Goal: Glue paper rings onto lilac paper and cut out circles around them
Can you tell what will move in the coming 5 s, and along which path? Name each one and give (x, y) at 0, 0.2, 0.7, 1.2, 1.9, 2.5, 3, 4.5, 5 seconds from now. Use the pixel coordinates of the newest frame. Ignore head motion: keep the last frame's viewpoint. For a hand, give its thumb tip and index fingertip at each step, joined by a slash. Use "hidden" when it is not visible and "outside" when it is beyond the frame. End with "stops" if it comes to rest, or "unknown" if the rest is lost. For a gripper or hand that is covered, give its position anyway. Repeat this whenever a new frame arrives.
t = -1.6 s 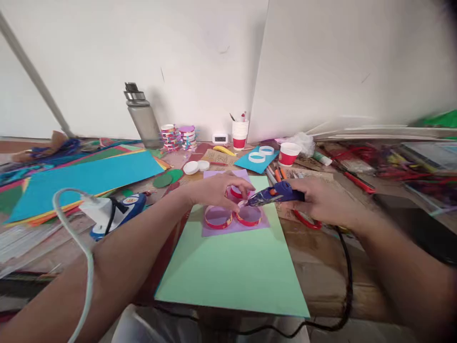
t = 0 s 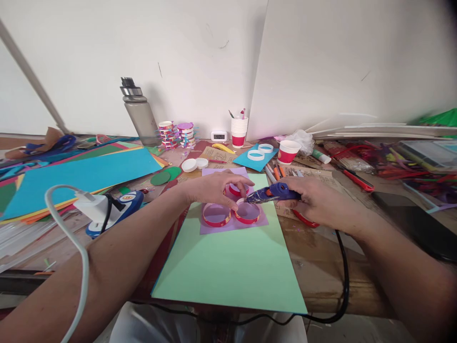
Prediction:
left hand: (239, 211)/(254, 187) (240, 211)/(254, 187) (239, 212)/(254, 187) (240, 212)/(254, 191) (241, 212)/(255, 191) (240, 212)/(253, 188) (239, 205)/(250, 189) (239, 209)/(244, 202) (238, 206)/(243, 202)

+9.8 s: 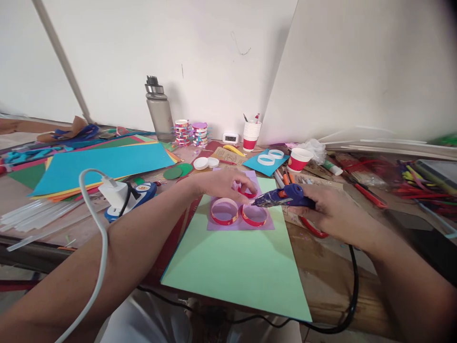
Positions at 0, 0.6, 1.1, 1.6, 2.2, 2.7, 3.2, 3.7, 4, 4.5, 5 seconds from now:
blue hot glue gun: (286, 196) (286, 193) (287, 190) (283, 193) (285, 189) (287, 175) (277, 181) (269, 184) (264, 185) stops
left hand: (249, 204)/(254, 196) (246, 181)/(243, 180) (245, 187)/(249, 178) (243, 191)/(247, 180) (240, 169)/(238, 180) (246, 198)/(254, 175) (248, 197)/(255, 175) (248, 199)/(254, 174) stops
right hand: (294, 206)/(289, 207) (290, 204)/(286, 206) (291, 201)/(293, 206) (286, 204)/(284, 206) (285, 199)/(279, 200) (289, 186)/(286, 187) (283, 191)/(281, 192) (274, 192)/(270, 193) (269, 195)/(265, 193) (278, 200)/(271, 197) (273, 198)/(268, 196)

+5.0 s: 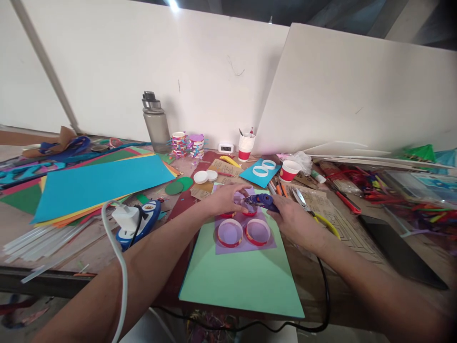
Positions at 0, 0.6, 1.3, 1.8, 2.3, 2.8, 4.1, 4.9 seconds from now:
blue hot glue gun: (262, 201) (263, 200) (262, 200) (265, 199) (269, 199) (267, 200) (266, 191) (267, 192)
left hand: (249, 214)/(252, 188) (249, 214)/(252, 187) (249, 214)/(252, 188) (248, 213)/(252, 188) (250, 208)/(253, 187) (236, 190)/(233, 192) (238, 195)/(242, 183) (240, 201)/(245, 182)
right hand: (270, 211)/(266, 208) (271, 212)/(270, 212) (268, 210)/(269, 213) (277, 211)/(272, 208) (278, 210)/(275, 209) (274, 212)/(272, 213) (270, 201)/(267, 202) (269, 202)/(268, 203)

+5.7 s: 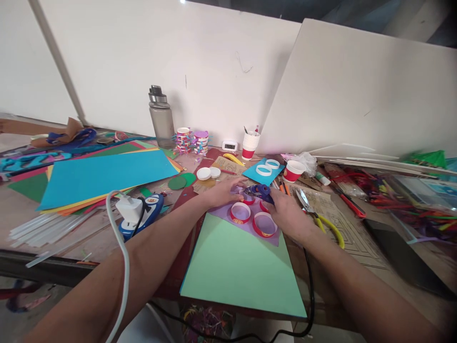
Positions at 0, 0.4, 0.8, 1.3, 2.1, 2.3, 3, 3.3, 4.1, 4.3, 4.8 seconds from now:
left hand: (244, 199)/(250, 179) (244, 199)/(250, 180) (246, 200)/(250, 180) (245, 200)/(250, 181) (246, 200)/(251, 181) (245, 200)/(250, 179) (244, 200)/(249, 181) (230, 188)/(238, 177) (238, 199)/(244, 180) stops
right hand: (267, 202)/(265, 200) (272, 204)/(271, 202) (268, 203)/(266, 200) (273, 204)/(273, 205) (263, 202)/(261, 199) (267, 201)/(265, 199) (271, 202)/(270, 202) (271, 203)/(269, 203) (269, 201)/(269, 202) (269, 202)/(269, 203) (267, 201)/(264, 200)

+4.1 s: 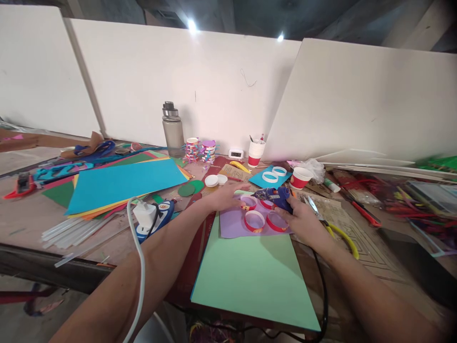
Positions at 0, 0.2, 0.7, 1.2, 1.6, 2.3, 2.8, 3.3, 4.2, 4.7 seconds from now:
blue hot glue gun: (277, 197) (276, 197) (272, 198) (266, 198) (268, 199) (265, 198) (268, 199) (262, 199) (260, 199) (272, 200)
right hand: (277, 208)/(278, 209) (277, 208)/(277, 209) (275, 208)/(272, 206) (271, 208)/(268, 206) (274, 210)/(271, 204) (270, 208)/(266, 204) (273, 209)/(271, 206) (266, 207)/(263, 203) (263, 208)/(262, 205) (276, 210)/(275, 211)

